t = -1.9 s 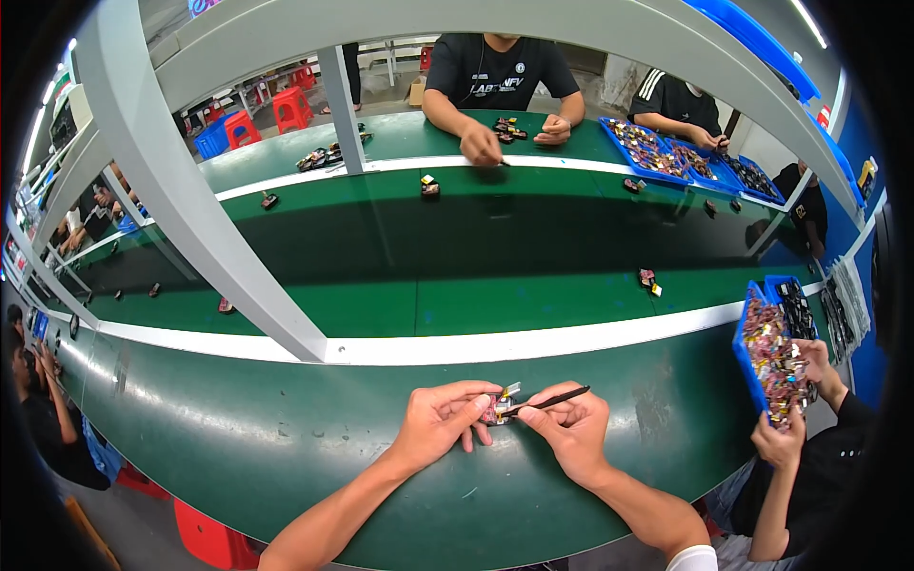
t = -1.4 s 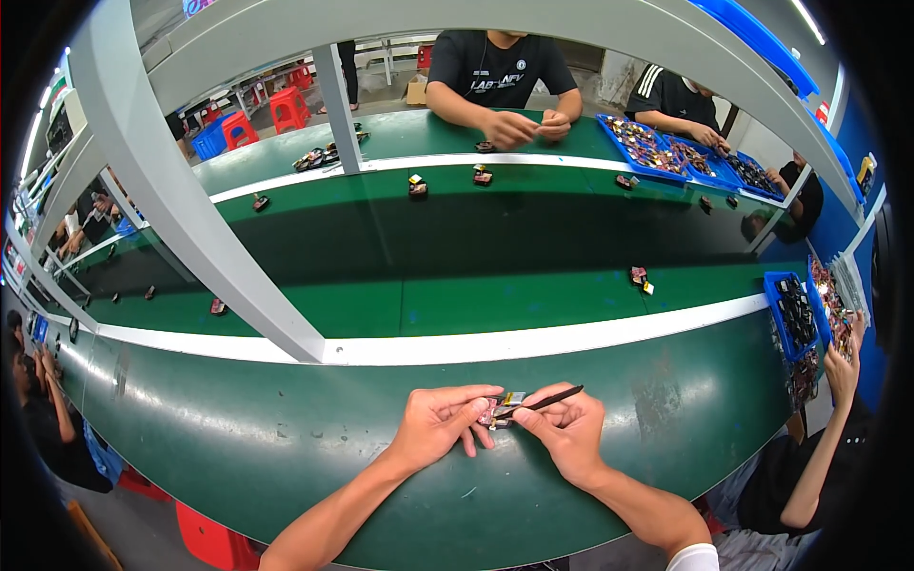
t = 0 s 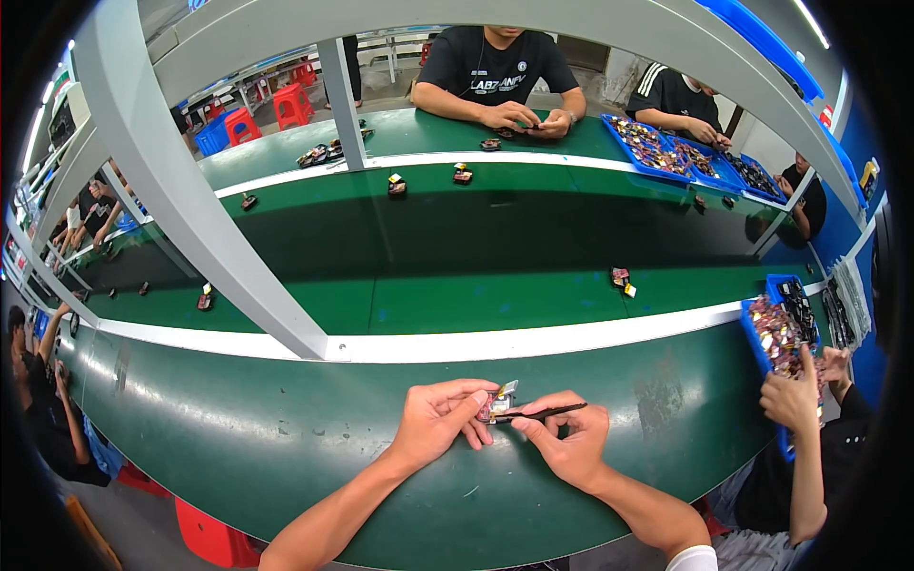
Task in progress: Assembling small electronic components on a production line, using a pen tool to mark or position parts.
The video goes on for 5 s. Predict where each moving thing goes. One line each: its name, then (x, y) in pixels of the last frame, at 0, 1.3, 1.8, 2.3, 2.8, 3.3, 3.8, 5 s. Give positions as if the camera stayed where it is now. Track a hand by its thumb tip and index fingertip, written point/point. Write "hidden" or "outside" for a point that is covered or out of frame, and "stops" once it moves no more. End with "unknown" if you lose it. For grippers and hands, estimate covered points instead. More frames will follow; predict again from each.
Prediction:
black tweezers: (543, 413) (547, 426) (545, 431) (550, 406) (537, 409) (539, 408) (568, 371) (573, 375)
small circuit board assembly with battery: (496, 405) (508, 400) (514, 397) (478, 333) (409, 288) stops
small circuit board assembly with battery: (623, 281) (623, 281) (623, 281) (623, 281) (623, 281) (596, 289) (547, 381) (563, 384)
left hand: (481, 395)/(497, 388) (495, 403)/(502, 385) (504, 394)/(504, 382) (457, 324)/(457, 317) (519, 253)/(514, 246) (551, 277)/(538, 277) (494, 361)/(495, 362) (521, 381)/(521, 375)
right hand: (517, 417)/(526, 411) (522, 422)/(527, 424) (526, 423)/(526, 425) (534, 402)/(540, 403) (523, 406)/(529, 403) (523, 407)/(531, 401) (552, 381)/(558, 371) (553, 383)/(558, 374)

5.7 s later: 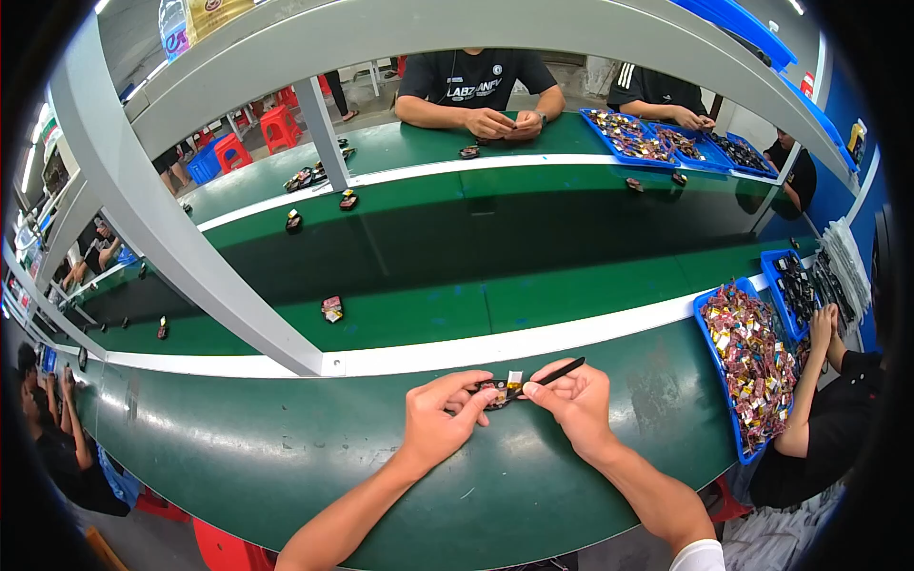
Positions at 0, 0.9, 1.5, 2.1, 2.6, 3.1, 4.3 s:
black tweezers: (548, 377) (557, 379) (553, 382) (549, 392) (550, 395) (549, 394) (538, 414)
right hand: (529, 388)/(533, 379) (534, 386)/(542, 376) (533, 389)/(540, 380) (529, 396)/(537, 390) (530, 398)/(539, 394) (528, 397)/(537, 391) (522, 410)/(523, 409)

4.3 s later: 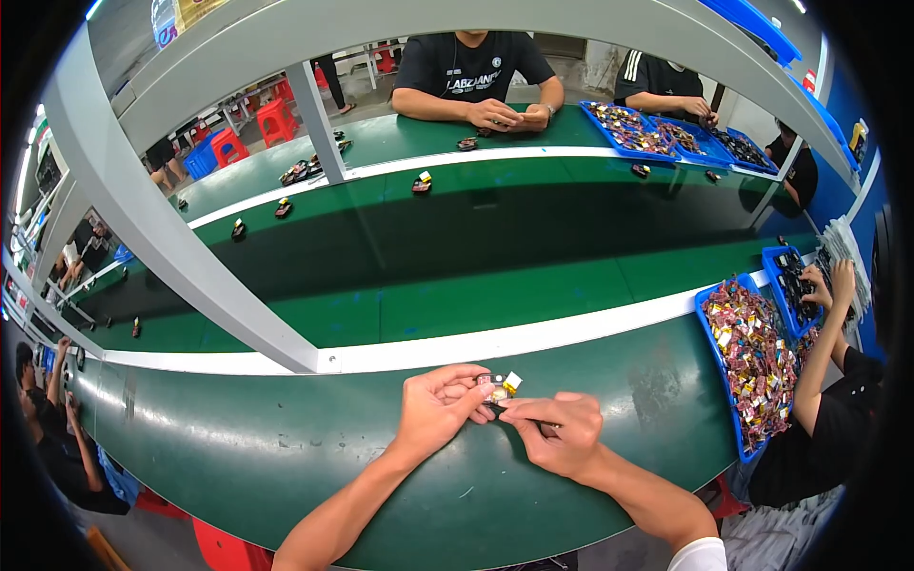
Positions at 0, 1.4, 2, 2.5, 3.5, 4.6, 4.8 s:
black tweezers: (528, 417) (542, 378) (526, 396) (530, 403) (533, 417) (515, 390) (512, 390)
small circuit board assembly with battery: (498, 393) (417, 297) stops
left hand: (488, 387)/(490, 373) (485, 398)/(487, 373) (492, 404)/(493, 400) (505, 414)/(505, 405) (496, 407)/(508, 385) (480, 409)/(494, 364) (492, 397)/(492, 383)
right hand: (512, 412)/(513, 411) (524, 387)/(535, 382) (514, 405)/(518, 390) (515, 408)/(517, 401) (517, 422)/(525, 384) (529, 408)/(533, 406) (543, 396)/(543, 390)

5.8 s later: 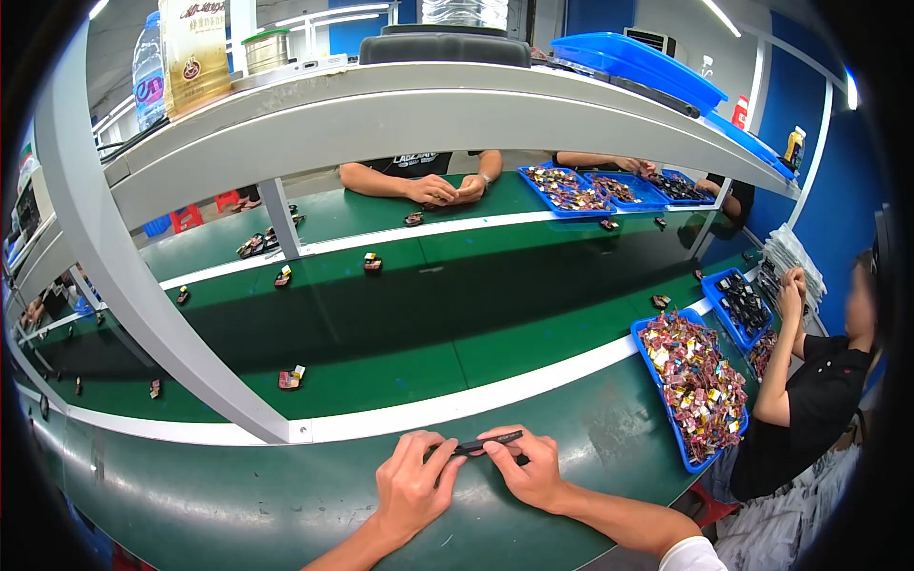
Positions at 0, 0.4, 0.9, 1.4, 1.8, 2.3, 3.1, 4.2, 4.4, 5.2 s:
right hand: (486, 444)/(485, 434) (485, 444)/(484, 434) (482, 446)/(488, 436) (478, 450)/(484, 439) (472, 457)/(478, 445) (473, 460)/(476, 447) (473, 460)/(476, 450) (472, 463)/(475, 453) (472, 465)/(474, 455) (482, 454)/(485, 448)

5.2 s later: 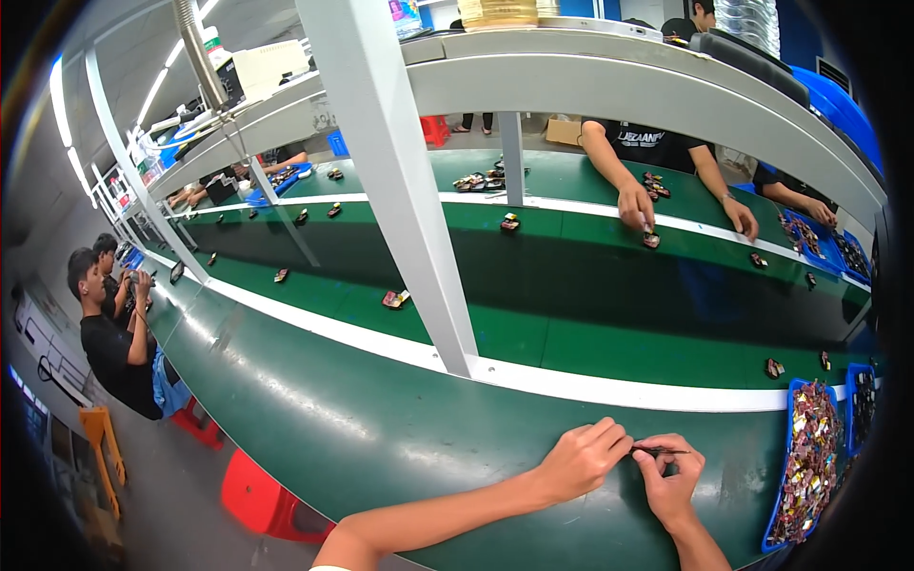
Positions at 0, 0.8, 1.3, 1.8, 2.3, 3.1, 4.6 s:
left hand: (605, 453)/(623, 441) (605, 451)/(623, 441) (606, 451)/(623, 441) (606, 451)/(624, 440) (605, 450)/(624, 439) (609, 447)/(623, 439) (692, 344)/(681, 346)

